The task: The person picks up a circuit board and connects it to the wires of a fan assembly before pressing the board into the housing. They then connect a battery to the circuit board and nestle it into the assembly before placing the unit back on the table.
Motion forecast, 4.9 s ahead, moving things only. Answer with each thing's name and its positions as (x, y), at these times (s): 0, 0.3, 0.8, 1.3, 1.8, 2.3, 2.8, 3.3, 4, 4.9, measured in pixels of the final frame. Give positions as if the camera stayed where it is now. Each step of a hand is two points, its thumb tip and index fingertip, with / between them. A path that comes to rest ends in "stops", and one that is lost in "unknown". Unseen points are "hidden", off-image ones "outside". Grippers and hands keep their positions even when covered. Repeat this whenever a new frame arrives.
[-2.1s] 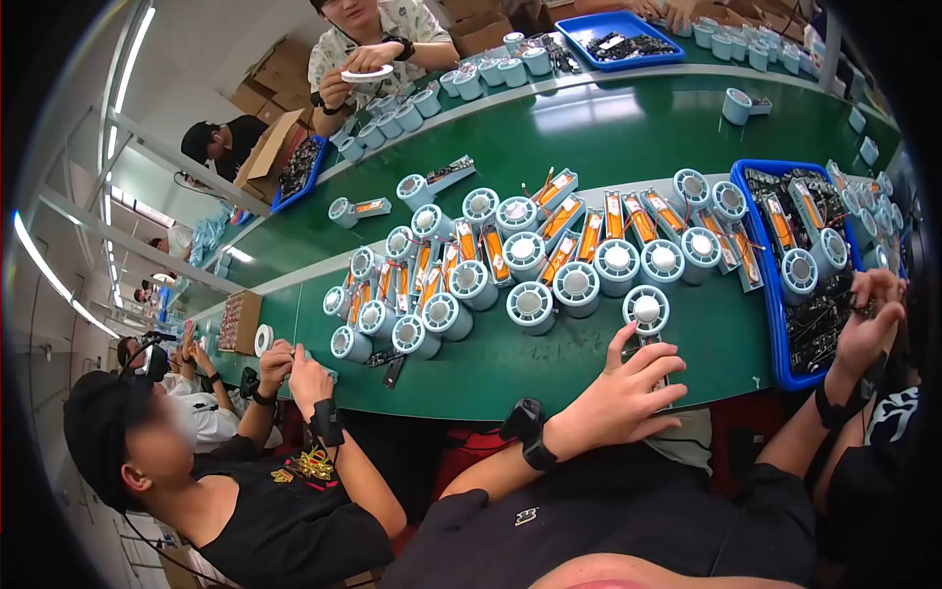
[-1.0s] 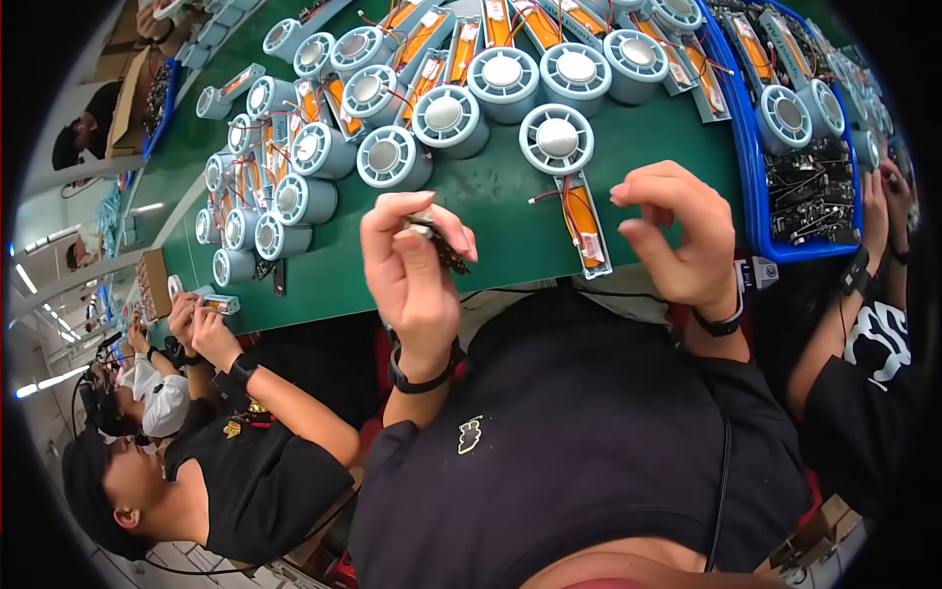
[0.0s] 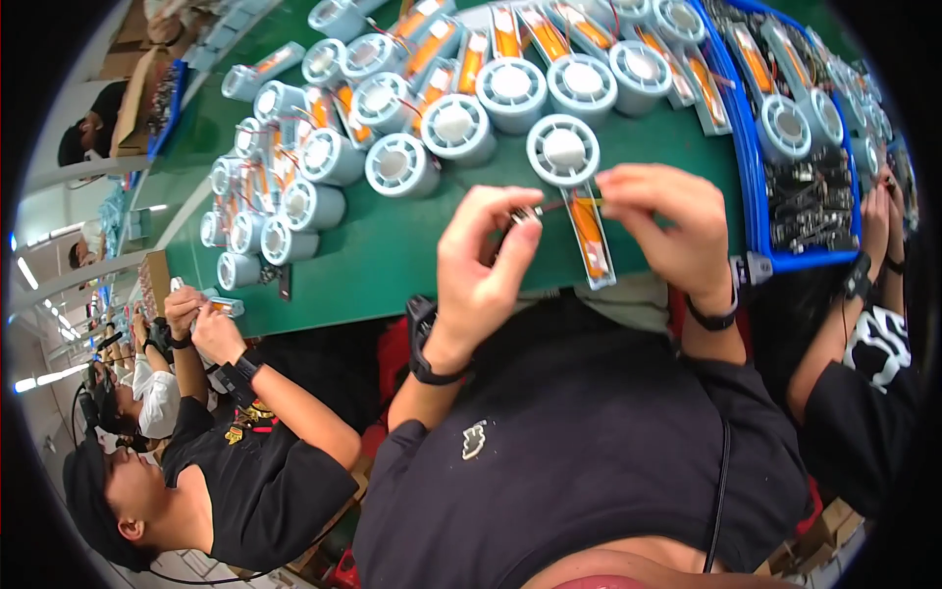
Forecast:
narrow black circuit board: (515, 221) (542, 235) (541, 196) (568, 214) (566, 205) (565, 226) (574, 233) (555, 217) (548, 232) hidden
left hand: (532, 230)/(537, 204) (544, 243)/(556, 203) (544, 206)/(553, 178) (575, 223)/(576, 195) (578, 217)/(572, 194) (579, 241)/(583, 227) (589, 247)/(593, 233) (573, 230)/(568, 203) (550, 245)/(551, 203) (568, 249)/(569, 223)
right hand: (619, 216)/(614, 211) (604, 228)/(602, 218) (581, 203)/(574, 192) (599, 208)/(597, 198) (595, 194)/(596, 190) (599, 223)/(610, 216) (603, 215)/(618, 208) (607, 245)/(597, 236) (578, 219)/(564, 205) (595, 234)/(572, 216)

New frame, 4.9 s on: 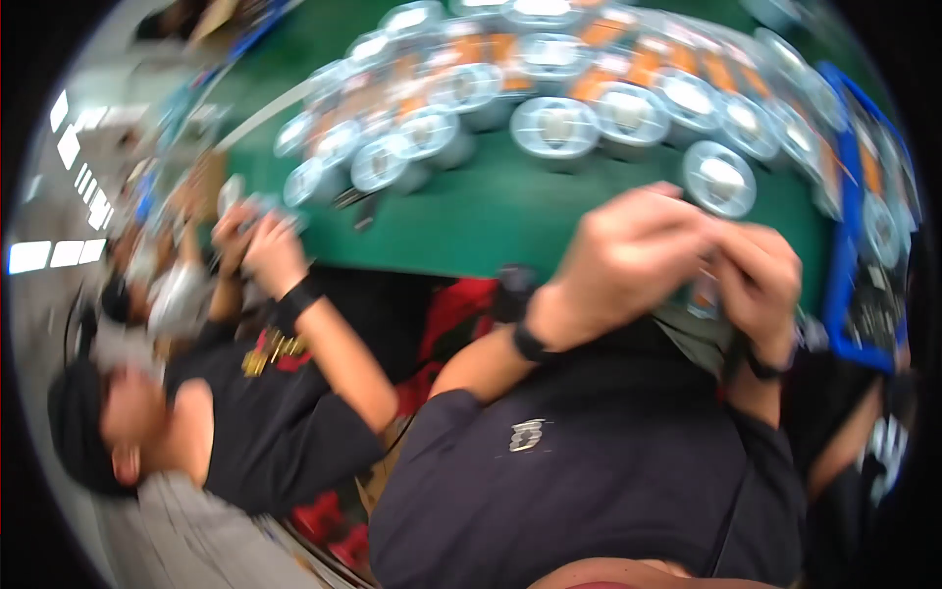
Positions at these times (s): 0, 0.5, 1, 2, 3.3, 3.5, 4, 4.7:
narrow black circuit board: hidden hidden hidden (676, 225) (714, 243) (715, 237) (707, 235) (710, 221)
left hand: (694, 257)/(711, 234) (730, 255)/(736, 239) (685, 208)/(683, 176) (670, 245)/(695, 207) (725, 264)/(726, 233) (726, 259)/(726, 230) (712, 250)/(722, 217) (718, 228)/(721, 208)
right hand: (716, 252)/(705, 227) (751, 241)/(748, 215) (711, 249)/(709, 223) (709, 237)/(707, 228) (751, 228)/(751, 212) (749, 226)/(750, 212) (723, 233)/(731, 228) (723, 230)/(727, 219)

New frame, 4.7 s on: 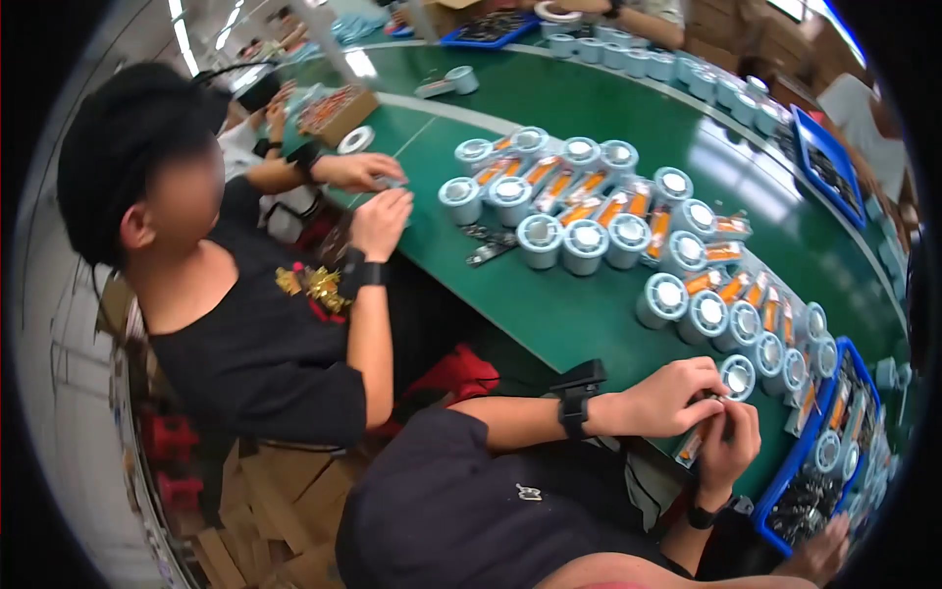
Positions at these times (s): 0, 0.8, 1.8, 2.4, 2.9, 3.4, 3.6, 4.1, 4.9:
light blue fan assembly with orange battery: (733, 383) (733, 383) (707, 426) (724, 398) (714, 398) (727, 396) (727, 390) (722, 389) (700, 400)
narrow black circuit board: (709, 398) (697, 404) (727, 436) (736, 427) (730, 441) (736, 431) (733, 429) (730, 438) (717, 440)
left hand: (713, 404)/(720, 392) (704, 410)/(709, 401) (718, 420)/(727, 413) (718, 431)/(718, 417) (711, 411)/(714, 407) (717, 408)/(720, 405) (717, 407)/(719, 402) (711, 412)/(717, 406) (686, 426)/(695, 406)
right hand: (711, 411)/(718, 403) (710, 411)/(716, 413) (715, 442)/(718, 438) (734, 441)/(743, 422) (726, 437)/(738, 415) (730, 429)/(738, 407) (727, 428)/(736, 405) (721, 432)/(735, 406) (717, 437)/(724, 412)

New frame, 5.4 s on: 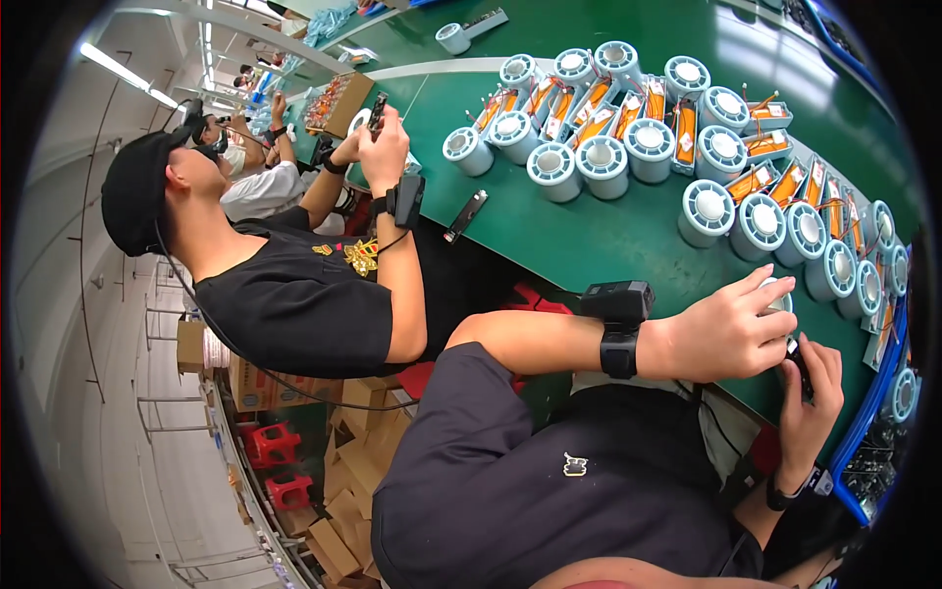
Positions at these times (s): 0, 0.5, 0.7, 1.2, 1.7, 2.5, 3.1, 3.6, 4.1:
light blue fan assembly with orange battery: (777, 312) (781, 322) (785, 318) (752, 175) (660, 26) (674, 44) stops
narrow black circuit board: (799, 368) (790, 380) (797, 388) hidden hidden hidden hidden hidden hidden
light blue fan assembly with orange battery: (469, 146) (469, 146) (469, 146) (469, 146) (470, 146) (471, 145) (736, 401) (777, 330) (778, 330)
left hand: (762, 355)/(765, 339) (766, 365)/(772, 345) (761, 364)/(767, 346) (711, 10)/(707, 9) (635, 28)/(616, 20) (473, 139)/(458, 145) (727, 385)/(736, 373) (771, 341)/(770, 330) (764, 346)/(773, 346)
right hand: (788, 366)/(800, 337) (796, 385)/(798, 357) (801, 387)/(799, 362) (828, 413)/(803, 372) (822, 404)/(800, 382) (807, 394)/(794, 387) (818, 397)/(804, 390) unknown

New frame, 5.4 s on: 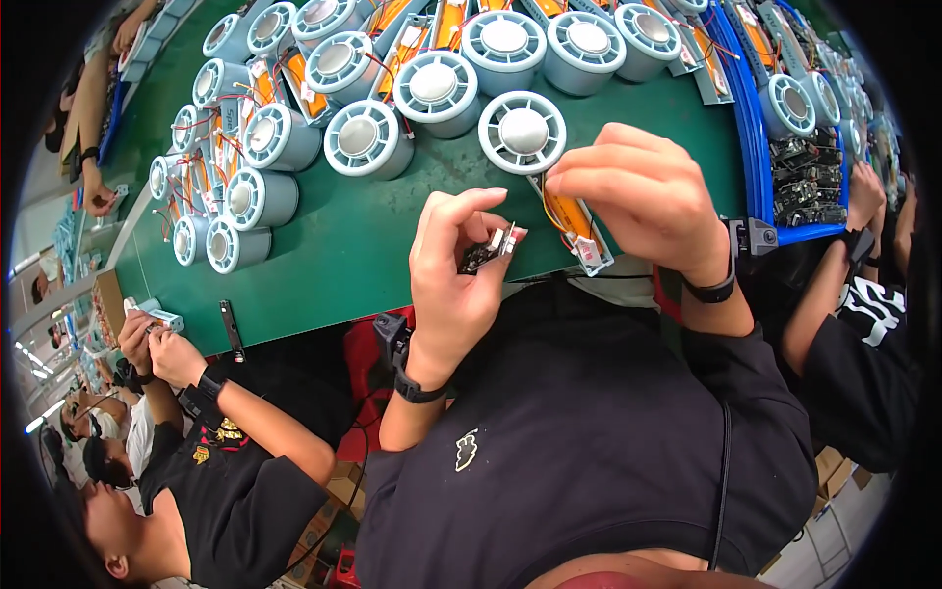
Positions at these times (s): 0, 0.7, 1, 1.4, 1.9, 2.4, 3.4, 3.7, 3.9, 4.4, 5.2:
narrow black circuit board: (487, 252) (493, 233) (489, 219) (499, 217) (507, 205) (501, 213) (480, 214) (488, 205) (484, 200) (499, 192) (498, 213)
left hand: (507, 234)/(497, 189) (510, 254)/(524, 181) (508, 241)/(501, 161) (525, 240)/(508, 166) (514, 230)/(510, 170) (515, 227)/(510, 167) outside unknown
right hand: (577, 201)/(552, 186) (543, 219)/(531, 198) (533, 205)/(527, 181) (526, 206)/(516, 188) (535, 207)/(526, 193) (528, 202)/(532, 189) (499, 203)/(516, 180) (505, 198)/(522, 178) (501, 201)/(518, 179) (565, 161)/(548, 119) (553, 236)/(541, 225)

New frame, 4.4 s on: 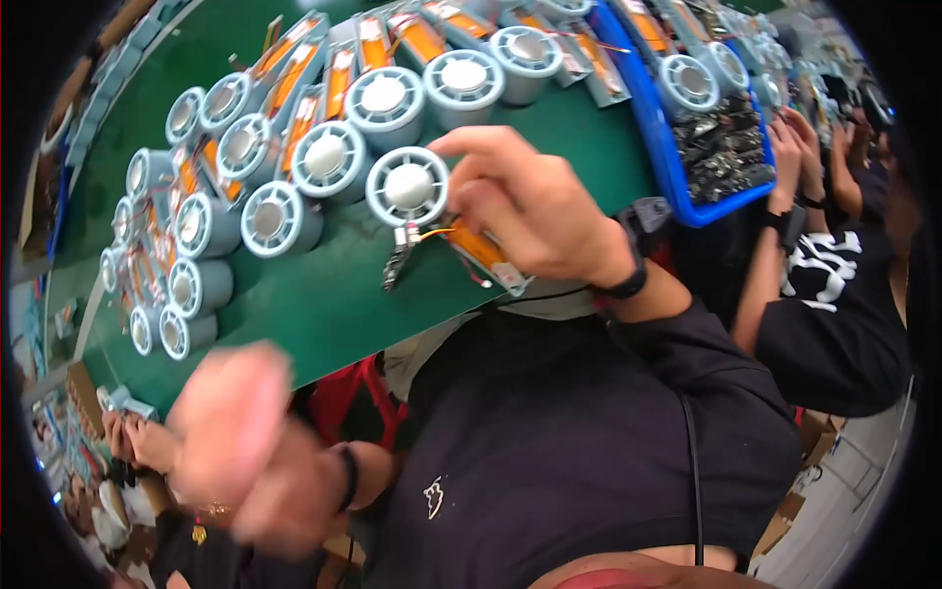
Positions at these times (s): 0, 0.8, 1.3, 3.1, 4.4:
narrow black circuit board: (399, 256) (401, 277) (409, 270) (404, 277) (414, 268)
left hand: (347, 429)/(293, 383) (422, 277)/(390, 251) (428, 284)/(392, 236) (401, 280)/(389, 250) (409, 273)/(407, 244)
right hand: (456, 208)/(429, 175) (462, 282)/(445, 277) (440, 255)/(418, 243) (426, 267)/(416, 268) (434, 267)/(420, 265)

